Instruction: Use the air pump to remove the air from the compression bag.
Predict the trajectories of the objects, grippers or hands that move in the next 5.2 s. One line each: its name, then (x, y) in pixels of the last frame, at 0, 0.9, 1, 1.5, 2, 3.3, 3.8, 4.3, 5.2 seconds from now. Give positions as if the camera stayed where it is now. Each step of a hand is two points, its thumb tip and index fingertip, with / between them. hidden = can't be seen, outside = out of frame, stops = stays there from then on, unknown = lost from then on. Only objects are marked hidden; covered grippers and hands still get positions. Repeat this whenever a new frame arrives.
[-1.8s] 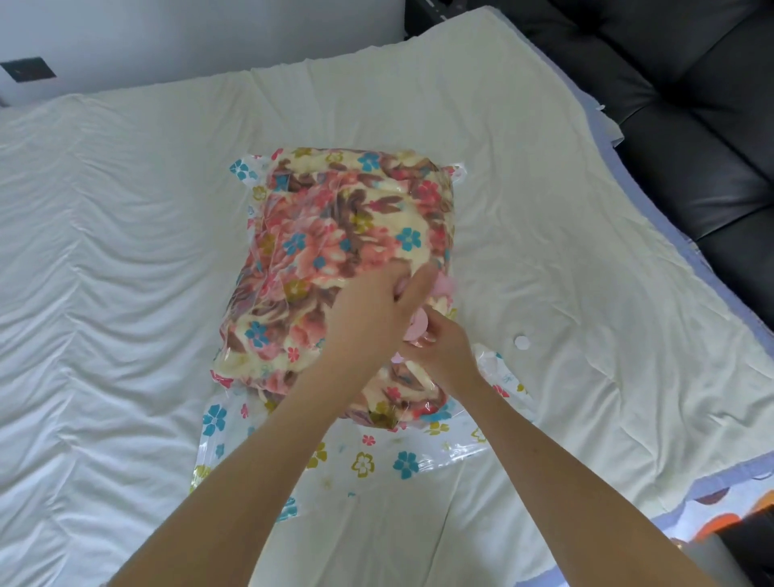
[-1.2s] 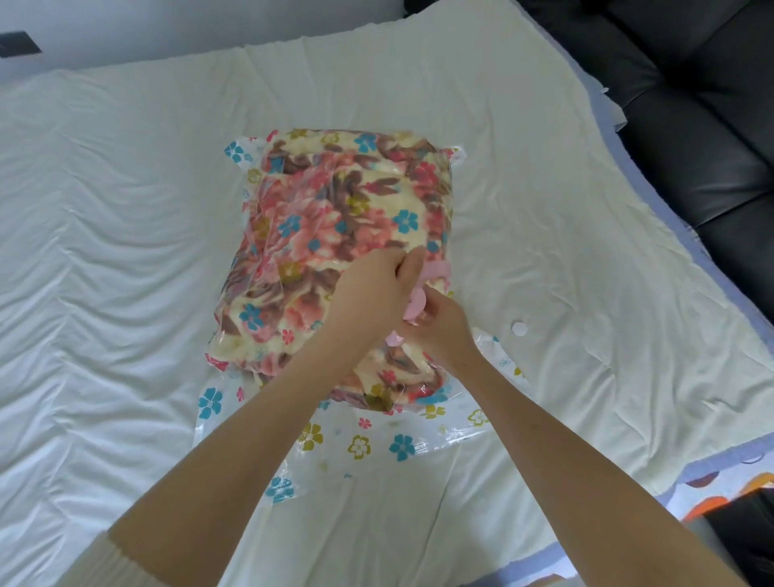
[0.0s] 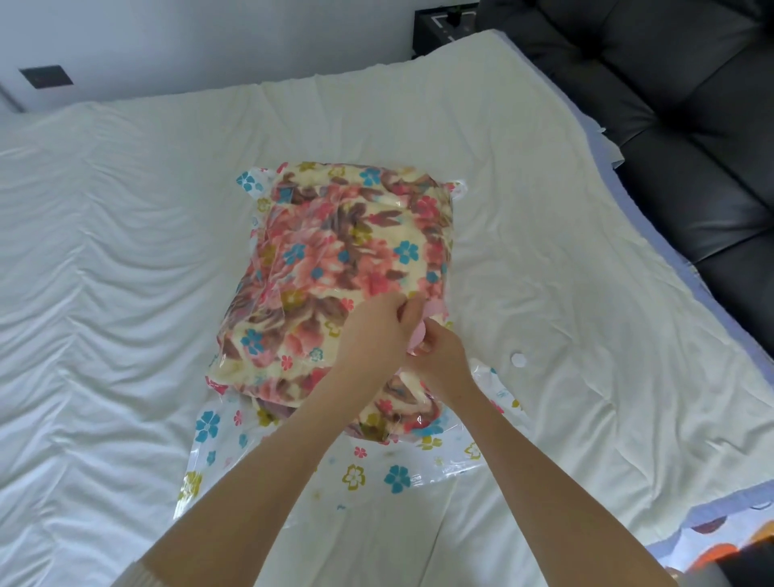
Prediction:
pink hand air pump: (417, 335) (405, 340) (409, 337) (420, 339) (433, 335) hidden (427, 323) (460, 277) (423, 334)
left hand: (417, 292)/(397, 330) (356, 388)/(349, 350) (356, 362)/(347, 340) (421, 317)/(402, 328) (438, 300)/(438, 305) (459, 235)/(435, 259) (439, 284)/(442, 297) (449, 260)/(472, 263) (418, 309)/(405, 323)
right hand: (394, 354)/(410, 348) (396, 356)/(403, 326) (399, 355)/(407, 334) (399, 354)/(411, 343) (403, 353)/(417, 348) (409, 354)/(418, 348) (400, 355)/(409, 341) (401, 346)/(415, 344) (396, 357)/(405, 350)

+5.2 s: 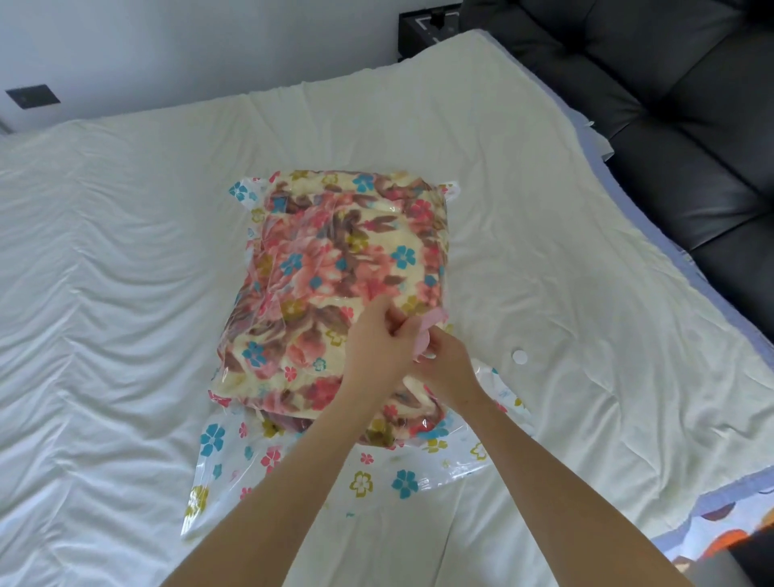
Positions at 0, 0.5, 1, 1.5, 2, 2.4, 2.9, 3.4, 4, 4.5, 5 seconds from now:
pink hand air pump: (423, 336) (414, 335) (453, 293) (463, 288) (416, 334) (447, 271) (411, 338) (410, 343) (464, 290) (423, 337) (419, 346)
left hand: (417, 312)/(404, 327) (406, 310)/(397, 323) (437, 286)/(428, 301) (433, 293)/(423, 309) (421, 308)/(409, 316) (431, 276)/(421, 268) (418, 331)/(397, 332) (407, 335)/(394, 330) (458, 298)/(437, 311) (425, 327)/(409, 331) (417, 339)/(409, 338)

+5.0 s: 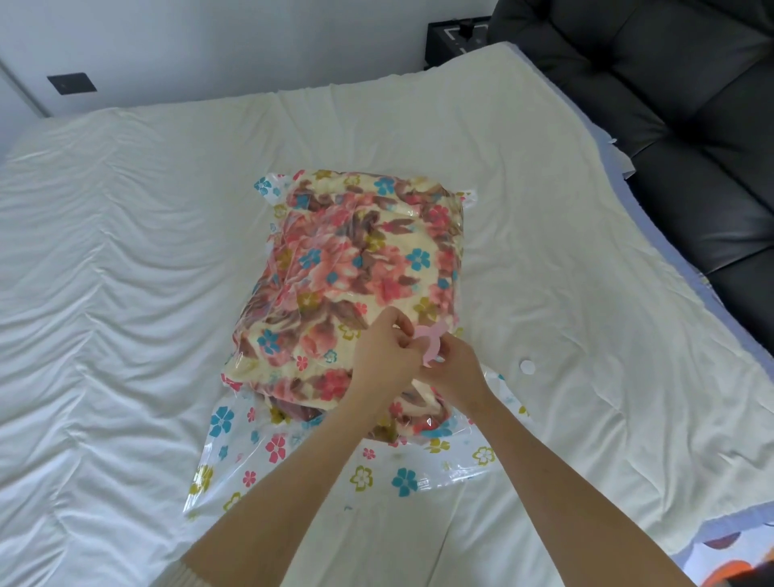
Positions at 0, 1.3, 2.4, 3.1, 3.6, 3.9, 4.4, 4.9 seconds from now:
pink hand air pump: (432, 344) (443, 357) (422, 344) (427, 342) (437, 339) (428, 339) (460, 298) (637, 367)
left hand: (431, 335)/(424, 333) (444, 357)/(424, 347) (436, 350)/(418, 328) (442, 354)/(424, 329) (444, 357)/(428, 322) (408, 389)/(377, 337) (415, 354)/(405, 332) (414, 358)/(411, 347)
right hand: (407, 361)/(409, 344) (416, 377)/(422, 354) (446, 323)/(428, 319) (438, 306)/(446, 315) (414, 351)/(439, 315) (422, 343)/(435, 317) (485, 320)/(453, 281) (605, 389)/(600, 367)

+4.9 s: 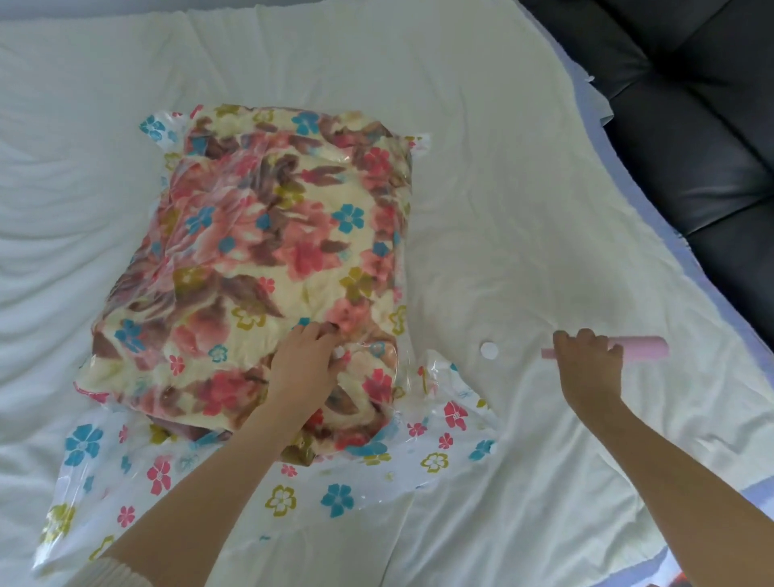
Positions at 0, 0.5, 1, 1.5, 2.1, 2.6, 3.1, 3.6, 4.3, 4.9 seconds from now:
pink hand air pump: (617, 349) (585, 367) stops
floral quilt in compression bag: (260, 288) (260, 288) (260, 288) (260, 288) (260, 288) (260, 288) (260, 288) (260, 288) (260, 288) (198, 356)
small white valve cap: (489, 350) (428, 349) (355, 349) (318, 358) (321, 357) (320, 358) (318, 354) (326, 354) (333, 355) (223, 439)
left hand: (342, 352)/(339, 337) (332, 361)/(332, 347) (315, 386)/(290, 345) (303, 392)/(286, 350) (297, 394)/(285, 351) (296, 393)/(285, 351) (296, 395)/(286, 349) (296, 395)/(285, 351) (247, 402)/(216, 418) (79, 508)/(88, 514)
right hand: (580, 378)/(575, 350) (480, 353)/(480, 342) (344, 365)/(345, 337) (318, 357)/(323, 343) (339, 374)/(336, 357) (320, 369)/(339, 348) (302, 360)/(338, 356) (332, 369)/(342, 348) (361, 403)/(404, 402) (318, 535)/(288, 567)

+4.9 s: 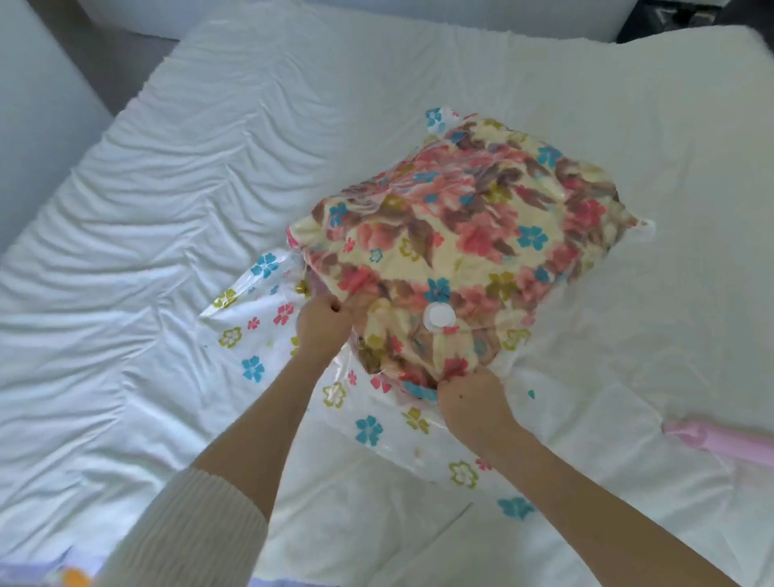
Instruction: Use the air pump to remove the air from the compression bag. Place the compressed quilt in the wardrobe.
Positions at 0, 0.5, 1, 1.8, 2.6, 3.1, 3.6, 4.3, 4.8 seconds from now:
floral quilt in compression bag: (447, 254) (145, 351) outside stops
small white valve cap: (439, 316) (110, 389) outside hidden hidden hidden hidden hidden hidden
left hand: (338, 314)/(343, 320) (36, 323)/(35, 333) outside unknown
right hand: (475, 415)/(457, 418) (101, 515)/(28, 479) outside unknown

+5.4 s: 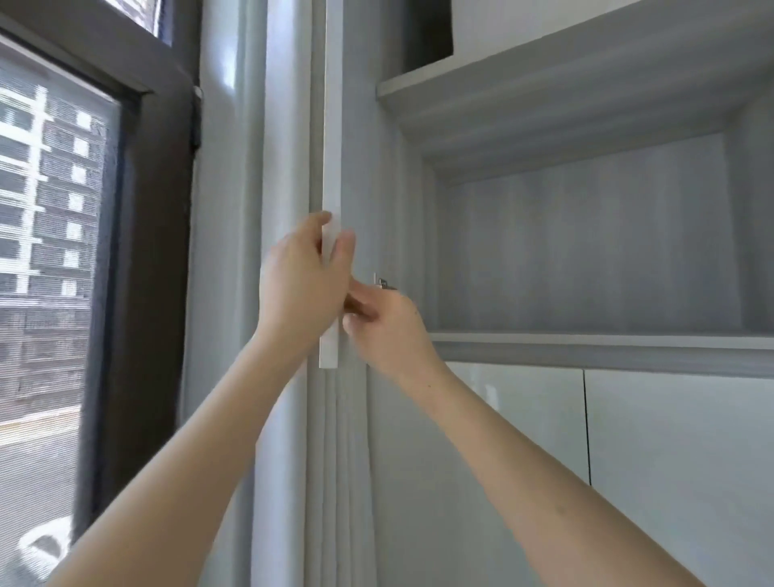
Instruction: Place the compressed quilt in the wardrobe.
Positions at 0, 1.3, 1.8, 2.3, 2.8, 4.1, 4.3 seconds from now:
glossy white wardrobe door: (342, 176) (304, 164) (306, 164) (329, 181) hidden hidden hidden
left hand: (342, 224)/(340, 217) (302, 263)/(330, 243) (318, 273)/(339, 253) (374, 293)/(395, 281) unknown
right hand: (355, 311)/(318, 293) (362, 349)/(340, 293) (383, 358)/(373, 307) (529, 428)/(507, 369) unknown

